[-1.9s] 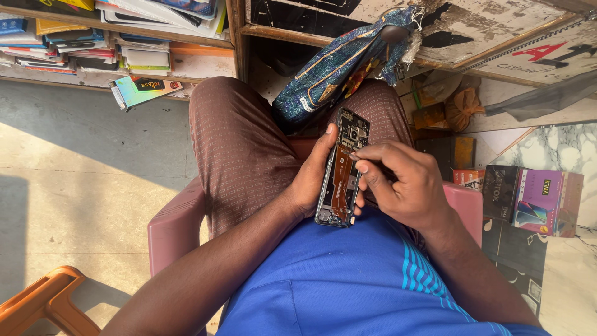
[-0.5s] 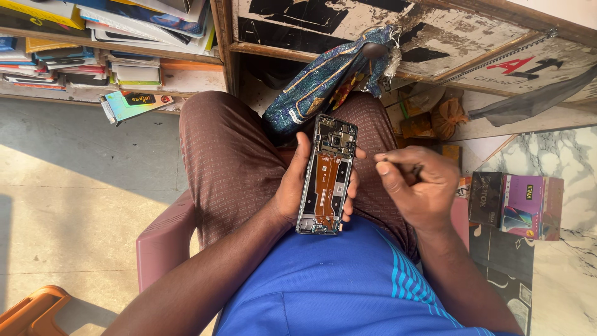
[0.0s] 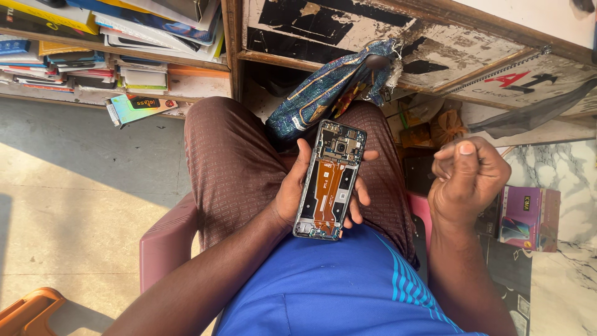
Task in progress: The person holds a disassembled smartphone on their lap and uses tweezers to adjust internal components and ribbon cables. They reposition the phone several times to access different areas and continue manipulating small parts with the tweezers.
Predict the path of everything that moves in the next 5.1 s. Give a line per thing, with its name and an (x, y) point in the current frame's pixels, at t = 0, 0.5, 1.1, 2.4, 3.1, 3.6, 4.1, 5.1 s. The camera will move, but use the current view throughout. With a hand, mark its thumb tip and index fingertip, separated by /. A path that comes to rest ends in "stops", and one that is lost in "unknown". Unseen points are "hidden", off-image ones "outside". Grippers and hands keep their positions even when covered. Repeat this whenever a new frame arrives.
disassembled smartphone: (330, 180) (332, 178) (333, 178) (336, 188) (340, 185) stops
metal tweezers: hidden hidden hidden hidden hidden (376, 162) (375, 166) (373, 175)
left hand: (297, 139)/(372, 153) (303, 137)/(368, 152) (303, 137)/(368, 155) (320, 147)/(376, 179) (325, 152)/(373, 176) (328, 154)/(373, 174) (329, 153)/(375, 176) (325, 144)/(369, 157)
right hand: (467, 144)/(444, 163) (355, 200)/(357, 183) (382, 158)/(380, 153) (374, 154)/(371, 146) (381, 153)/(381, 143) (383, 152)/(382, 142) (382, 151)/(381, 141) (379, 149)/(375, 138)

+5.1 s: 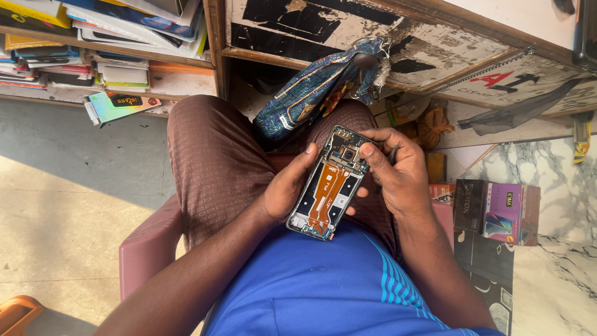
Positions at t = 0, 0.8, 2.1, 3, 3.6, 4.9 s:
disassembled smartphone: (331, 183) (323, 175) (298, 145) (301, 147) (306, 148) (309, 147)
left hand: (313, 144)/(356, 156) (332, 163)/(343, 158) (303, 130)/(316, 129) (307, 132)/(319, 130) (313, 137)/(325, 135) (314, 146)/(319, 123)
right hand: (367, 148)/(363, 137) (374, 144)/(363, 128) (342, 176)/(335, 171) (334, 180)/(333, 174) (333, 173)/(336, 174) (345, 176)/(339, 168)

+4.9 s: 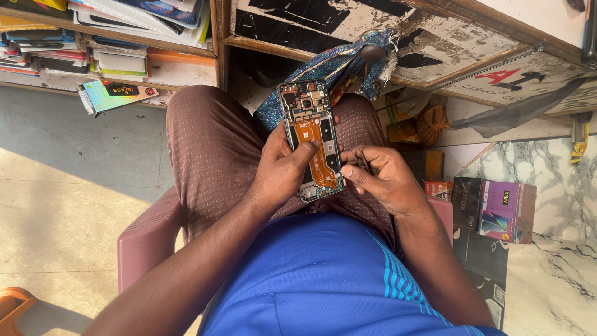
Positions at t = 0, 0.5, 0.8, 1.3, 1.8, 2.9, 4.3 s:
disassembled smartphone: (311, 141) (312, 142) (311, 142) (312, 143) (313, 142) (314, 144) (325, 193)
metal tweezers: (363, 162) (360, 166) (364, 163) (360, 167) (365, 165) (359, 169) (391, 168)
left hand: (315, 140)/(321, 117) (317, 144)/(325, 119) (316, 141)/(322, 117) (314, 147)/(323, 121) (316, 144)/(325, 117) (319, 150)/(324, 130) (337, 182)/(333, 174)
right hand: (346, 171)/(339, 162) (340, 172)/(338, 168) (347, 171)/(340, 164) (344, 179)/(341, 169) (347, 172)/(340, 168) (336, 174)/(333, 167) (361, 175)/(357, 161)

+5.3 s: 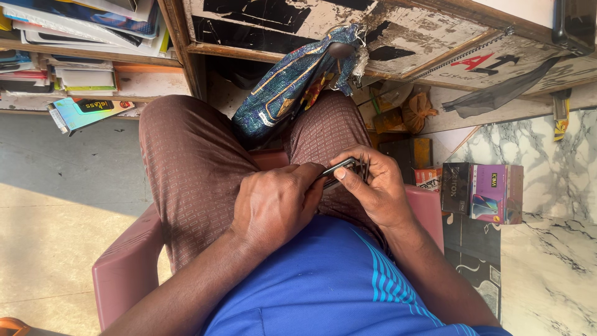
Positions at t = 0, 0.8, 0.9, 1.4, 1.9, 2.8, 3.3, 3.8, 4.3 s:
metal tweezers: (366, 171) (365, 161) (363, 161) hidden hidden (358, 162) (357, 163) (351, 161) (349, 161)
left hand: (323, 181)/(315, 176) (319, 168)/(315, 170) (318, 167)/(314, 170) (310, 150)/(311, 169) (309, 154)/(312, 174) (317, 157)/(314, 172) (315, 157)/(313, 175) (308, 152)/(315, 171) (310, 156)/(314, 175)
right hand: (338, 171)/(333, 163) (336, 159)/(331, 148) (334, 158)/(328, 145) (325, 157)/(316, 139) (324, 161)/(314, 142) (329, 158)/(324, 158) (332, 161)/(325, 160) (326, 156)/(316, 156) (322, 161)/(319, 167)

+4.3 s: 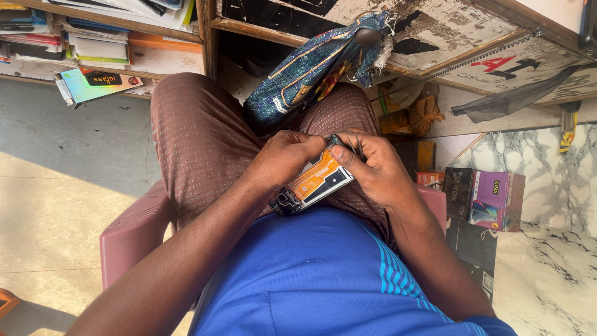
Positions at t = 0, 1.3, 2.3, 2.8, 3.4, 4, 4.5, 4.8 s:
disassembled smartphone: (313, 176) (316, 173) (323, 159) (326, 171) (328, 174) stops
metal tweezers: (361, 153) (371, 164) (403, 130) (403, 163) (374, 166) (377, 165) (372, 167) (371, 170)
left hand: (322, 145)/(324, 165) (333, 158)/(327, 161) (318, 124)/(322, 141) (318, 131)/(326, 148) (330, 138)/(332, 151) (331, 140)/(333, 154) (329, 139)/(325, 161) (330, 141)/(325, 162)
right hand: (334, 151)/(330, 157) (342, 165)/(332, 148) (403, 125)/(409, 103) (371, 147)/(367, 126) (344, 150)/(350, 144) stops

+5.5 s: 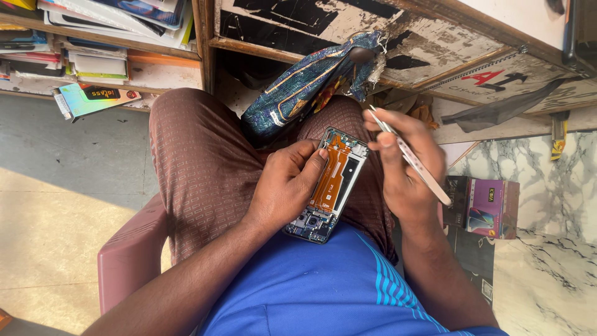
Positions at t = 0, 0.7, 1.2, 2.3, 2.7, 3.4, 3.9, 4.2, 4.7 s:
metal tweezers: (409, 156) (388, 152) (388, 152) (386, 156) (383, 163) (383, 171) (385, 175) (383, 177) (387, 169)
left hand: (323, 151)/(322, 173) (338, 161)/(335, 173) (336, 159)/(331, 177) (327, 148)/(325, 169) (323, 151)/(324, 169) (331, 153)/(324, 173) (330, 154)/(320, 176) (328, 153)/(319, 175) (339, 167)/(326, 171)
right hand: (379, 139)/(379, 119) (348, 149)/(359, 129) (346, 148)/(356, 131) (351, 150)/(358, 134) (344, 151)/(358, 140) (346, 160)/(359, 150) (346, 163)/(363, 152) (346, 164)/(362, 154) (351, 161)/(365, 147)

